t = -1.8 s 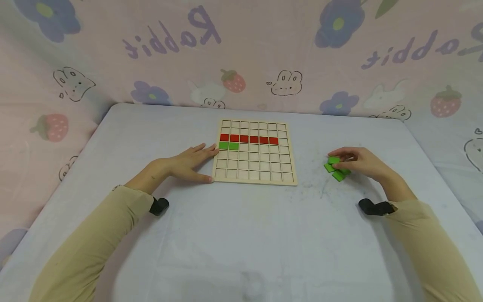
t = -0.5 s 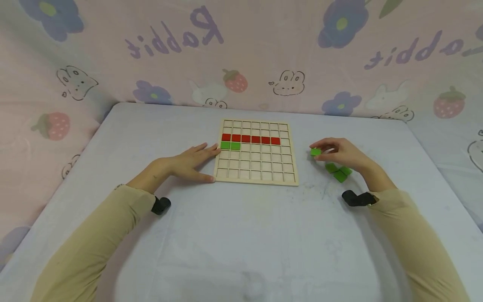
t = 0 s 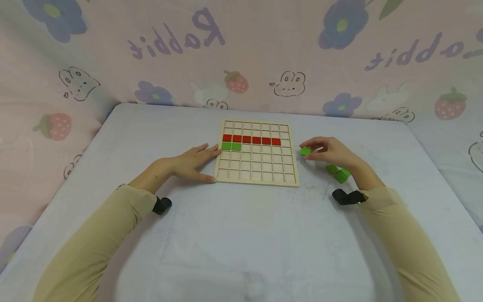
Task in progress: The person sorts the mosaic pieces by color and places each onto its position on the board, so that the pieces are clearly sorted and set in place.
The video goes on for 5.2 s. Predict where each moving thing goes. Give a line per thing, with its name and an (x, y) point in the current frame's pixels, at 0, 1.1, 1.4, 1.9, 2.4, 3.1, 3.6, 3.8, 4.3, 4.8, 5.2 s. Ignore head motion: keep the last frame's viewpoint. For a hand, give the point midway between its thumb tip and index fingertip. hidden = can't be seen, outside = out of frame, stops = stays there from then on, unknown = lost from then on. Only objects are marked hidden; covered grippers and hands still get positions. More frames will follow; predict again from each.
green square mosaic tile: (306, 151) (286, 148) (281, 147) (273, 145) (266, 144) (257, 146) (251, 147) (250, 148) stops
right hand: (306, 152) (286, 148) (282, 147) (273, 145) (266, 145) (257, 147) (252, 148) (253, 148) (251, 148) (254, 148) (259, 147)

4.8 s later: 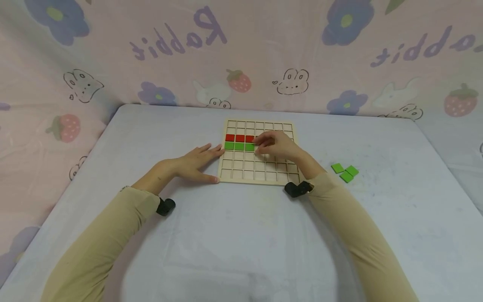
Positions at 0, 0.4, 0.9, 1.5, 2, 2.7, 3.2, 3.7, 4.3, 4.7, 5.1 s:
right hand: (257, 148) (262, 146) (272, 146) (286, 146) (299, 146) (312, 148) (322, 152) (328, 156) (333, 164) stops

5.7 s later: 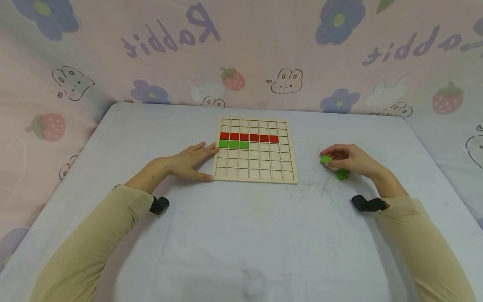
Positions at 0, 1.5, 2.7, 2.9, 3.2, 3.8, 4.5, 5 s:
green square mosaic tile: (326, 159) (297, 146) (271, 144) (266, 145) (263, 145) (257, 145) stops
right hand: (327, 160) (298, 145) (270, 144) (266, 145) (262, 146) (261, 145) stops

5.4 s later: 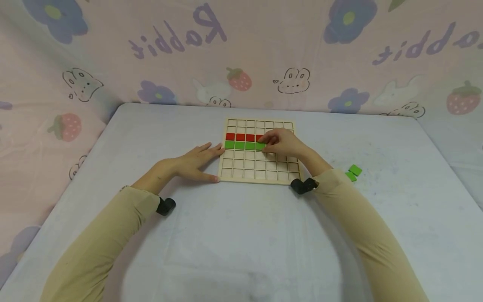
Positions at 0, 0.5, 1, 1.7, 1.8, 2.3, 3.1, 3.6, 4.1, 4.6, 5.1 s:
right hand: (263, 146) (262, 146) (268, 147) (280, 146) (282, 146) (292, 147) (308, 149) (316, 150) (324, 152) (331, 153) (336, 155)

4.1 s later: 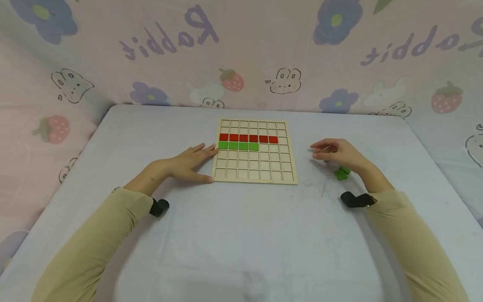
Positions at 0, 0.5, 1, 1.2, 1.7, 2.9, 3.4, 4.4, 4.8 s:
green square mosaic tile: (345, 170) (345, 170) (345, 170) (345, 170) (345, 170) (348, 169) (344, 166) (334, 158) (327, 155)
right hand: (316, 151) (323, 153) (328, 154) (330, 156) (340, 162) (349, 170) (347, 166) (336, 158) (328, 155)

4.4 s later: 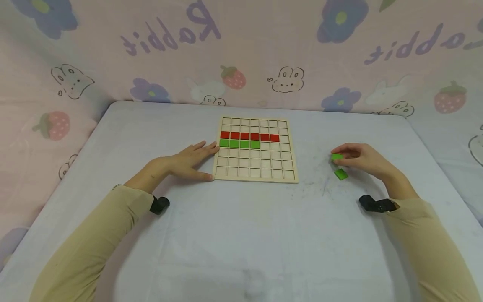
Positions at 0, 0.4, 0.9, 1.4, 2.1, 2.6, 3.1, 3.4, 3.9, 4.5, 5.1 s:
green square mosaic tile: (337, 157) (329, 154) (320, 152) (311, 148) (297, 145) (287, 145) (279, 143) (272, 145) (269, 144) stops
right hand: (338, 157) (330, 155) (320, 152) (310, 149) (297, 146) (286, 145) (278, 144) (272, 145) stops

